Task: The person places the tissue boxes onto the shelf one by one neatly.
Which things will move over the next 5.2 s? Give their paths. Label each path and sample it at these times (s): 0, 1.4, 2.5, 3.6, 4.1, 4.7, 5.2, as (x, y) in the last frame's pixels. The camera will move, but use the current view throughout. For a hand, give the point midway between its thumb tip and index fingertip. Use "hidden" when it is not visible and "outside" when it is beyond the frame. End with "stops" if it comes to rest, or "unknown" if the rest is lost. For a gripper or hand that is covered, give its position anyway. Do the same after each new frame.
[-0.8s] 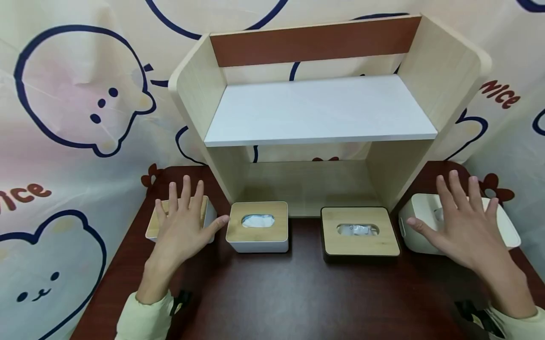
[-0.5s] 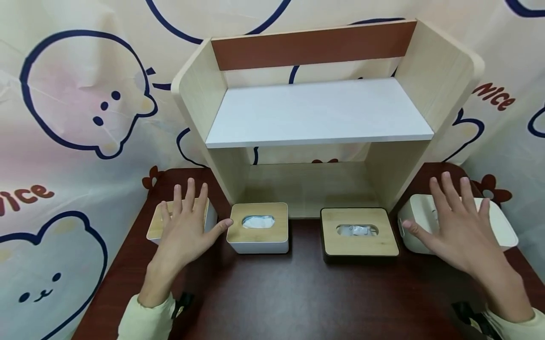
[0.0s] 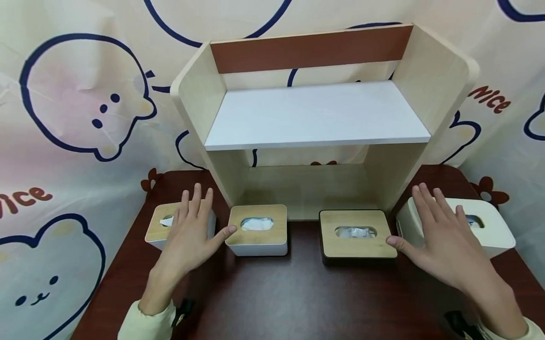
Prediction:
small white tissue box with wooden lid: (257, 230) (257, 230) (257, 230) (257, 231) (259, 227) (264, 209) (268, 197)
right hand: (394, 212) (295, 236) (277, 236) (277, 235) (280, 231) (284, 216) (287, 202)

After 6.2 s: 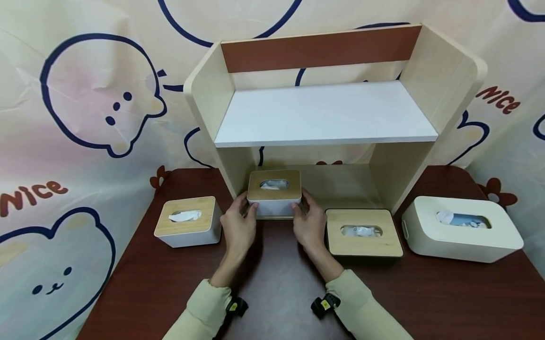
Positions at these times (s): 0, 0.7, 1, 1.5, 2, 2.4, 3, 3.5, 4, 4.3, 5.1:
left hand: (247, 197) (249, 196) (249, 195) (256, 195) (273, 202) (296, 213) (324, 224) (332, 236) (327, 239) (328, 242) (323, 238)
right hand: (291, 195) (291, 195) (291, 192) (302, 192) (328, 200) (352, 204) (386, 224) (385, 240) (387, 246) (388, 247) (386, 242)

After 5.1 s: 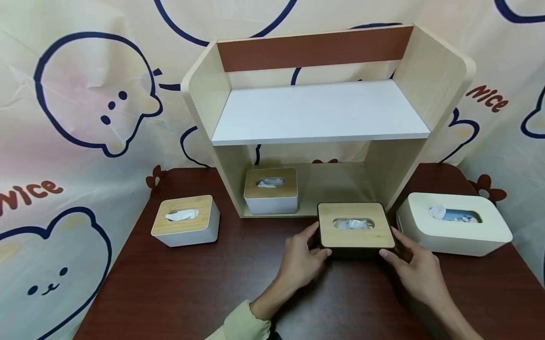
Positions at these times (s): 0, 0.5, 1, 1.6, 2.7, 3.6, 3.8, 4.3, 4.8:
black tissue box with wooden lid: (355, 229) (346, 214) (340, 197) (339, 188) stops
left hand: (319, 235) (311, 221) (308, 203) (308, 194) (308, 195) (310, 195) (312, 194) (313, 195) (298, 202)
right hand: (381, 238) (371, 223) (365, 205) (362, 195) (361, 195) (361, 195) (361, 194) (362, 192) (344, 197)

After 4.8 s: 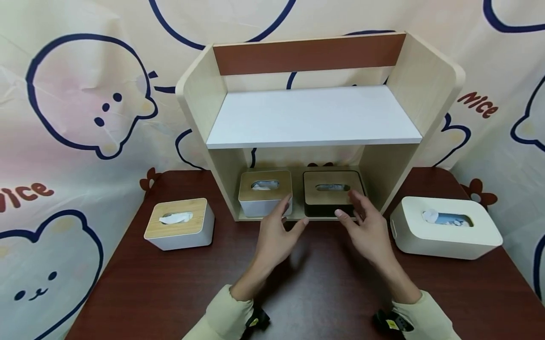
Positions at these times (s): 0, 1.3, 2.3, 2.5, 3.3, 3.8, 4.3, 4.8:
taller white tissue box with bamboo lid: (179, 224) (179, 224) (179, 224) (179, 224) (179, 224) (183, 230) (186, 235) (200, 237)
left hand: (293, 205) (209, 209) (144, 226) (143, 228) (149, 234) (153, 241) (152, 244) (167, 247)
right hand: (339, 200) (261, 218) (212, 227) (205, 228) (198, 227) (202, 225) (207, 228) (224, 231)

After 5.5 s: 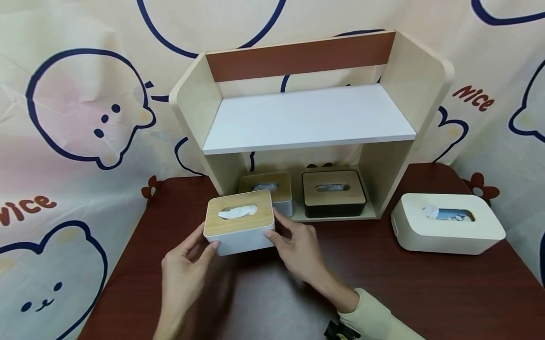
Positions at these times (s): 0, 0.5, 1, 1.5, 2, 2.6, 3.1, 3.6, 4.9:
taller white tissue box with bamboo lid: (240, 222) (263, 212) (271, 206) (272, 205) (266, 201) (259, 188) (248, 169) (242, 131) (242, 105)
left hand: (207, 231) (230, 219) (237, 214) (238, 214) (230, 212) (218, 198) (200, 177) (195, 137) (202, 105)
right hand: (262, 219) (285, 211) (294, 207) (296, 206) (291, 203) (288, 191) (284, 173) (280, 134) (271, 97)

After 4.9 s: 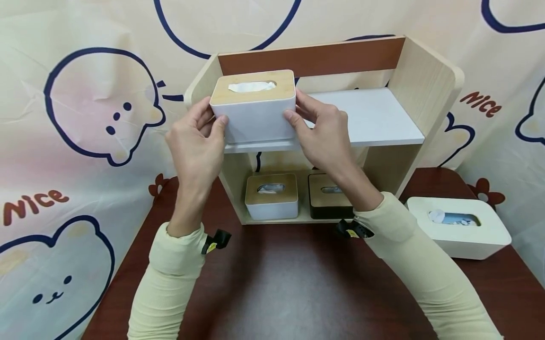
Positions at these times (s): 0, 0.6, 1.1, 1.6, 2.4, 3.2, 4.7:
left hand: (216, 105) (216, 105) (217, 119) (235, 154) (285, 190) (326, 202) (402, 224)
right hand: (283, 99) (283, 103) (293, 116) (312, 148) (327, 191) (358, 208) (509, 238)

